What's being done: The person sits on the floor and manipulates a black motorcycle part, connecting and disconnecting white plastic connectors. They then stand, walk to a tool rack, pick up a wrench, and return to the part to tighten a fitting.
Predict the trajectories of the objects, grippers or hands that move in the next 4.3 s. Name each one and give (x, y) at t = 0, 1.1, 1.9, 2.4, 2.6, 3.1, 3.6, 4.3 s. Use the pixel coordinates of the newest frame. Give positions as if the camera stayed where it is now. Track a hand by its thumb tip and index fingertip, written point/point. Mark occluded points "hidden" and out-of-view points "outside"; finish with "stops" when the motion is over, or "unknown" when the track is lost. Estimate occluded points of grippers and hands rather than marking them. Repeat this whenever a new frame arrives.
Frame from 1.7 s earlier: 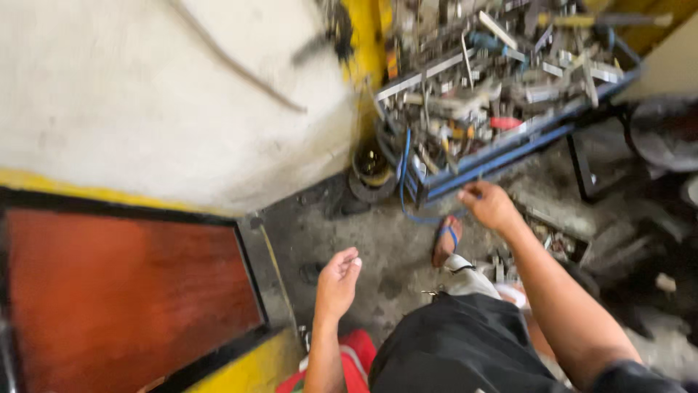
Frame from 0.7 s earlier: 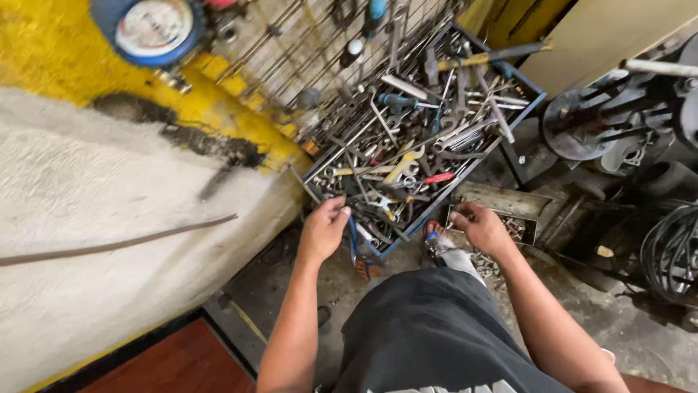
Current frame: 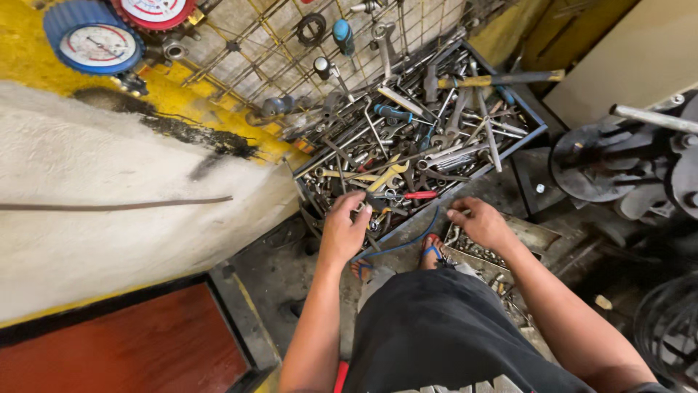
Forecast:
left hand: (367, 207)/(362, 194) (432, 233)/(437, 211) outside outside outside outside outside outside
right hand: (450, 214)/(456, 207) (499, 276)/(504, 270) outside outside outside outside outside outside

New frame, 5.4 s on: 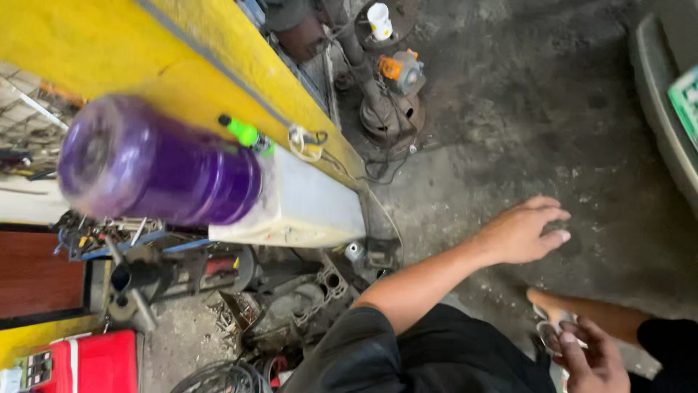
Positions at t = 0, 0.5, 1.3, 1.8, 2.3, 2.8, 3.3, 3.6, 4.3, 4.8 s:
left hand: (565, 238)/(566, 216) (554, 5)/outside outside outside outside outside outside outside outside outside
right hand: (570, 334)/(582, 321) (584, 50)/(594, 44) outside outside outside outside outside outside outside outside

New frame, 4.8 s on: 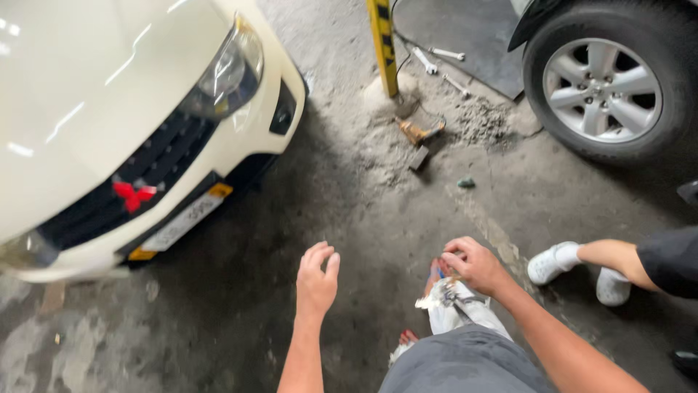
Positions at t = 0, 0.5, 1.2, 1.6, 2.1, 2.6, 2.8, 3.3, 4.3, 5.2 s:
silver adjustable wrench: (425, 61) (425, 61) (425, 61) (425, 61) (425, 77) (475, 62) (466, 58) outside outside hidden
left hand: (335, 258)/(330, 250) (374, 39)/(369, 31) (441, 46)/(436, 53) (442, 78)/(432, 77) (437, 94)/(432, 92) (464, 78)/(467, 77) (462, 49)/(463, 57) outside outside unknown
right hand: (447, 259)/(448, 256) (446, 106)/(449, 110) (447, 14)/(447, 18) (453, 56)/(452, 59) (463, 76)/(463, 79) (479, 76)/(470, 71) (461, 82)/(463, 76) outside/(357, 5) outside unknown

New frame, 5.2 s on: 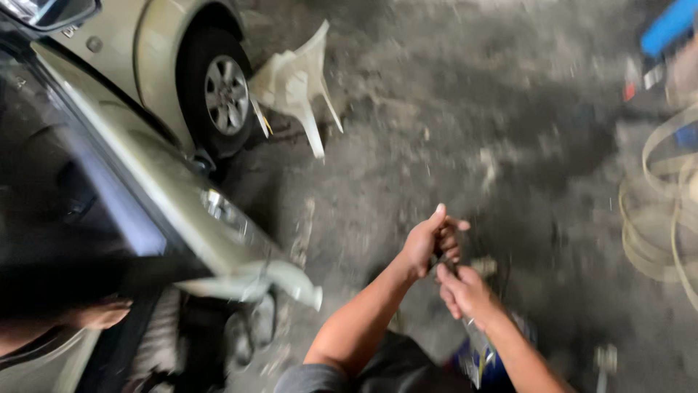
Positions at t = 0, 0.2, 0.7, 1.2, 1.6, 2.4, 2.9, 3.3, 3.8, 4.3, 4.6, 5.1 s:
silver adjustable wrench: (453, 278) (442, 176) (452, 40) outside outside outside outside outside outside outside outside outside
left hand: (439, 206)/(465, 230) (431, 121)/(448, 144) outside/(474, 13) outside outside outside outside outside outside outside outside outside
right hand: (443, 268)/(444, 286) (434, 177)/(436, 193) (452, 51)/(449, 67) outside outside outside outside outside outside outside outside outside

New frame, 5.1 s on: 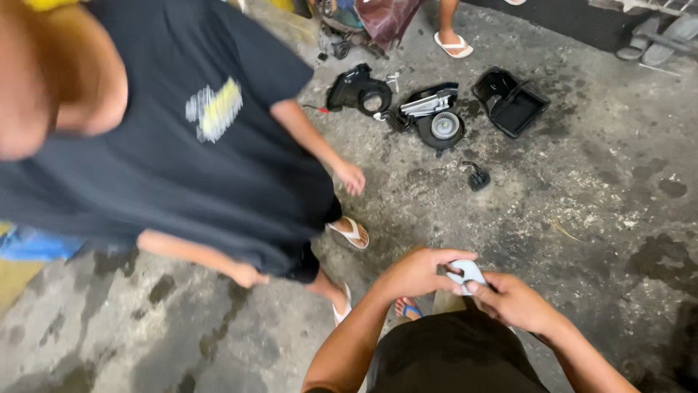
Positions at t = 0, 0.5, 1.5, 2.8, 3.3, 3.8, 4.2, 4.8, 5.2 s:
silver adjustable wrench: (473, 279) (451, 84) (374, 82) (403, 87) (401, 160) (381, 176) stops
black blower housing with fan, evaporator core and pipes: (432, 114) (432, 114) (432, 114) (433, 124) (422, 120) (422, 126) stops
left hand: (461, 294)/(476, 255) (435, 77)/(448, 53) (361, 88)/(361, 89) (404, 125)/(400, 134) (376, 148)/(385, 150) (389, 161)/(389, 161) (387, 160)/(389, 159) (392, 166)/(394, 166) (392, 167)/(394, 167)
right hand: (471, 287)/(472, 299) (445, 101)/(444, 110) (372, 77)/(369, 86) (400, 86)/(401, 93) (397, 156)/(396, 166) (381, 171)/(375, 177) (379, 173)/(374, 176) (380, 174)/(383, 174) (380, 174)/(381, 175)

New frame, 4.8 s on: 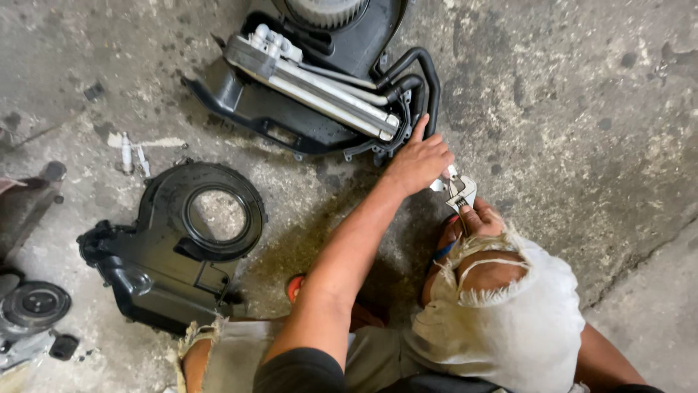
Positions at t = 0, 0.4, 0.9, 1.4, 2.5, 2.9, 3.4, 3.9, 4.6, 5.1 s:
silver adjustable wrench: (461, 203) (465, 205) (456, 214) (452, 218) (454, 222) (455, 221) (463, 220) (459, 222) (478, 205) (458, 219)
black blower housing with fan, evaporator core and pipes: (318, 79) (318, 74) (317, 72) (320, 71) (323, 69) (323, 68) (325, 67) (315, 73) (296, 67) (298, 65)
left hand: (447, 172)/(443, 165) (447, 171)/(443, 164) (439, 160)/(443, 163) (437, 164)/(445, 165) (432, 165)/(449, 162) (434, 161)/(439, 165) (441, 158)/(440, 159) (443, 151)/(435, 156) (434, 137)/(424, 144) (430, 138)/(419, 147)
right hand: (464, 207)/(458, 197) (463, 207)/(457, 201) (457, 200)/(449, 196) (453, 196)/(448, 197) (449, 188)/(448, 196) (453, 189)/(449, 196) (457, 185)/(455, 195) (456, 190)/(454, 197) (467, 186)/(465, 193) (451, 184)/(447, 191)

